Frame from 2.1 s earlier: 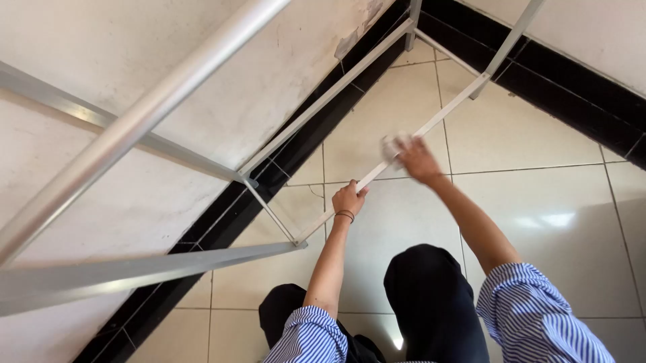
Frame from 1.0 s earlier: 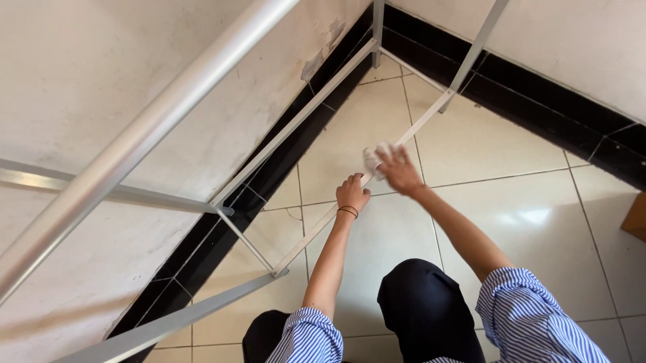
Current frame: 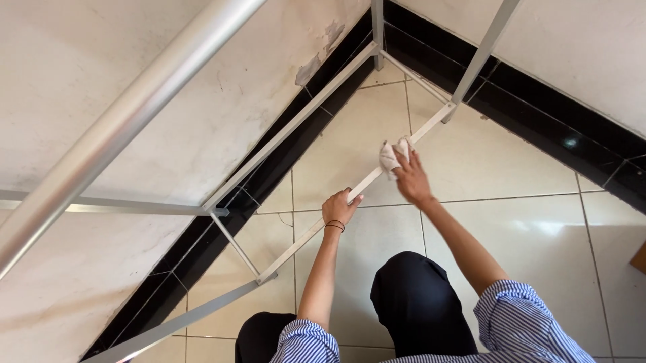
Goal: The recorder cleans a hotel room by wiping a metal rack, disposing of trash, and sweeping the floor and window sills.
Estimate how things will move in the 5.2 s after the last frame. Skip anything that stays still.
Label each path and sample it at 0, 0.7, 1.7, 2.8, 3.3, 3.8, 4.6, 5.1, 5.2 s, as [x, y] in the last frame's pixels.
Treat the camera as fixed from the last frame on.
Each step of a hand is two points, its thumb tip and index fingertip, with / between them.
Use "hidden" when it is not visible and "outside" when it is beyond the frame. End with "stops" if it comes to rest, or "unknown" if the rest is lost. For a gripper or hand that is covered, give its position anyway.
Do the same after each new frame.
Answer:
small white wiping cloth: [394, 156] [428, 118] outside outside outside outside outside outside outside
left hand: [363, 196]/[352, 200] [359, 195]/[347, 194] [461, 73]/[449, 31] outside outside outside outside [512, 34]/[508, 19] [498, 52]/[491, 64]
right hand: [402, 172]/[390, 165] [425, 142]/[418, 126] outside outside outside outside outside outside outside

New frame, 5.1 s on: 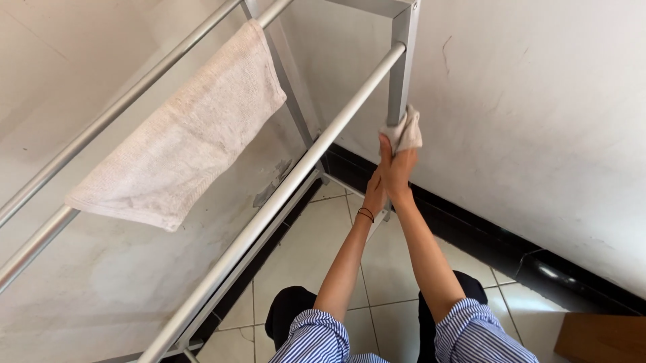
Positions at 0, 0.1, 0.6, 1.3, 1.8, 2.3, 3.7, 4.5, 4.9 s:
small white wiping cloth: [405, 131] [400, 157] [393, 151] [372, 214] [369, 215] [365, 219] [244, 199] outside [36, 221]
left hand: [389, 169]/[388, 157] [389, 175]/[389, 181] [362, 234]/[359, 223] [361, 235]/[357, 229] [356, 235]/[354, 230] [354, 235]/[352, 229] [154, 327]/[159, 313] outside outside
right hand: [379, 132]/[406, 111] [381, 159]/[403, 143] [373, 153]/[397, 134] [370, 204]/[378, 209] [367, 206]/[372, 209] [361, 216]/[369, 221] [215, 257]/[247, 258] outside [5, 274]/[38, 268]

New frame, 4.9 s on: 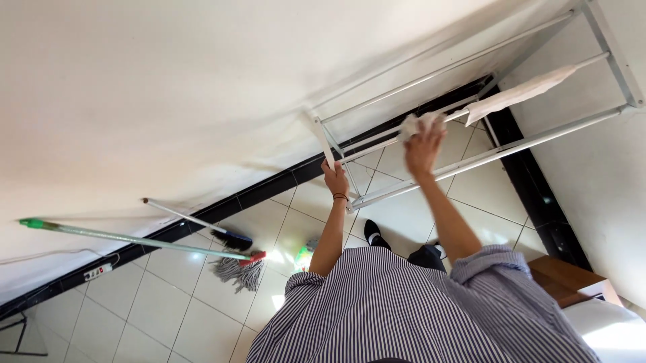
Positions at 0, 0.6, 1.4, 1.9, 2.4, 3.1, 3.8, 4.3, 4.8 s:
small white wiping cloth: [420, 125] [430, 120] [401, 142] [418, 148] [445, 145] [433, 152] [427, 149] [416, 128] [412, 128]
left hand: [337, 159]/[331, 157] [339, 157]/[333, 156] [345, 156]/[326, 149] [396, 146]/[396, 145] [408, 145]/[415, 116] [419, 146]/[409, 140] [395, 162]/[389, 151] [389, 137]/[384, 125] [379, 149]/[379, 138]
right hand: [404, 140]/[408, 140] [410, 132]/[420, 133] [398, 156]/[399, 151] [444, 147]/[437, 140] [444, 135]/[438, 132] [453, 135]/[443, 128] [464, 141]/[460, 122] [445, 120]/[439, 101] [446, 119]/[443, 111]

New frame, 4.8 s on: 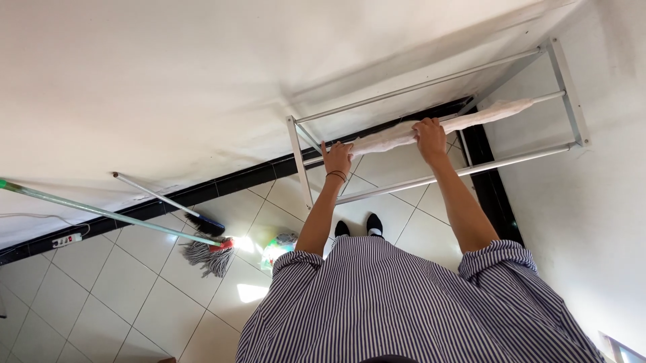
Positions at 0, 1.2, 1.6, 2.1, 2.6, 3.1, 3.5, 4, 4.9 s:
clear plastic bag of trash: [278, 249] [278, 249] [278, 249] [278, 249] [278, 249] [278, 249] [278, 249] [292, 251] outside
left hand: [351, 155]/[352, 144] [285, 252]/[277, 244] [244, 282]/[236, 274] [236, 270]/[232, 259] [206, 274]/[208, 262] [235, 282]/[240, 269] [283, 255]/[287, 243] [288, 241]/[290, 238] [224, 350]/[224, 343]
right hand: [415, 135]/[413, 126] [324, 180]/[317, 166] [317, 190]/[305, 169] [250, 260]/[243, 241] [228, 260]/[233, 242] [252, 288]/[263, 276] [289, 269]/[300, 261] [301, 269]/[306, 267] outside

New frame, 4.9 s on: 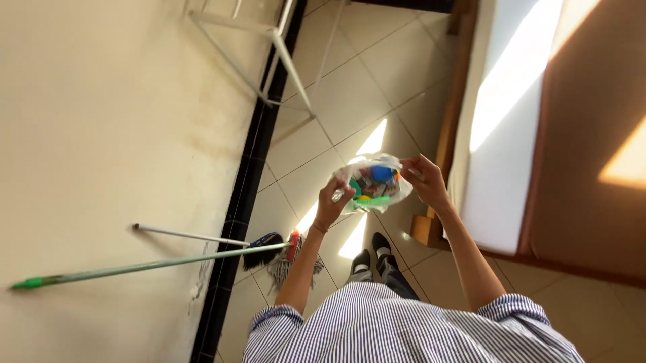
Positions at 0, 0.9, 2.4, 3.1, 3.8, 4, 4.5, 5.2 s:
clear plastic bag of trash: [372, 185] outside outside outside outside outside outside outside
left hand: [354, 191]/[348, 191] [575, 280]/[589, 283] outside outside outside outside outside outside
right hand: [402, 171]/[405, 169] [630, 293]/[644, 297] outside outside outside outside outside outside

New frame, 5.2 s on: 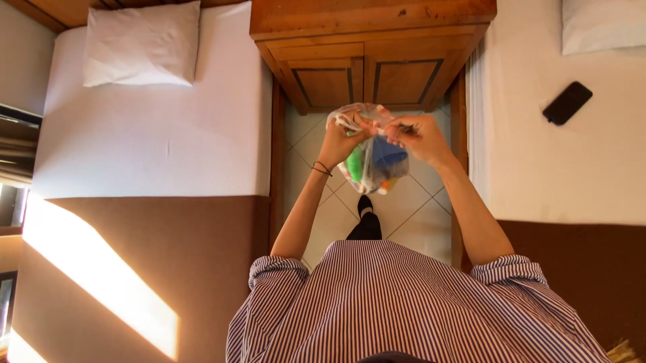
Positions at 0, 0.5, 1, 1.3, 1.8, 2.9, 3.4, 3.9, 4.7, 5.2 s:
clear plastic bag of trash: [371, 153] [380, 85] [389, 57] [384, 41] [384, 51] [353, 110] [352, 119] [346, 133] [326, 138] [351, 142]
wooden cabinet door: [325, 84] [325, 84] [325, 84] [325, 84] [325, 84] [325, 84] [325, 84] [323, 84] [310, 97] [310, 97]
wooden cabinet door: [404, 82] [404, 82] [404, 82] [404, 82] [404, 82] [404, 82] [404, 82] [404, 82] [412, 90] [428, 110]
left hand: [374, 131]/[368, 131] [388, 67]/[398, 54] [392, 30]/[394, 15] [383, 20]/outside [375, 38]/[366, 10] [349, 111]/[342, 118] [346, 119]/[341, 126] [343, 132]/[337, 138] [327, 140]/[323, 142] [350, 140]/[346, 140]
right hand: [388, 131]/[385, 131] [394, 67]/[385, 47] [394, 31]/[385, 33] [394, 16]/[388, 14] [384, 22]/[382, 22] [398, 81]/[396, 83] [353, 91]/[361, 81] [352, 98]/[362, 84] [361, 96]/[363, 87] [394, 158]/[393, 139]

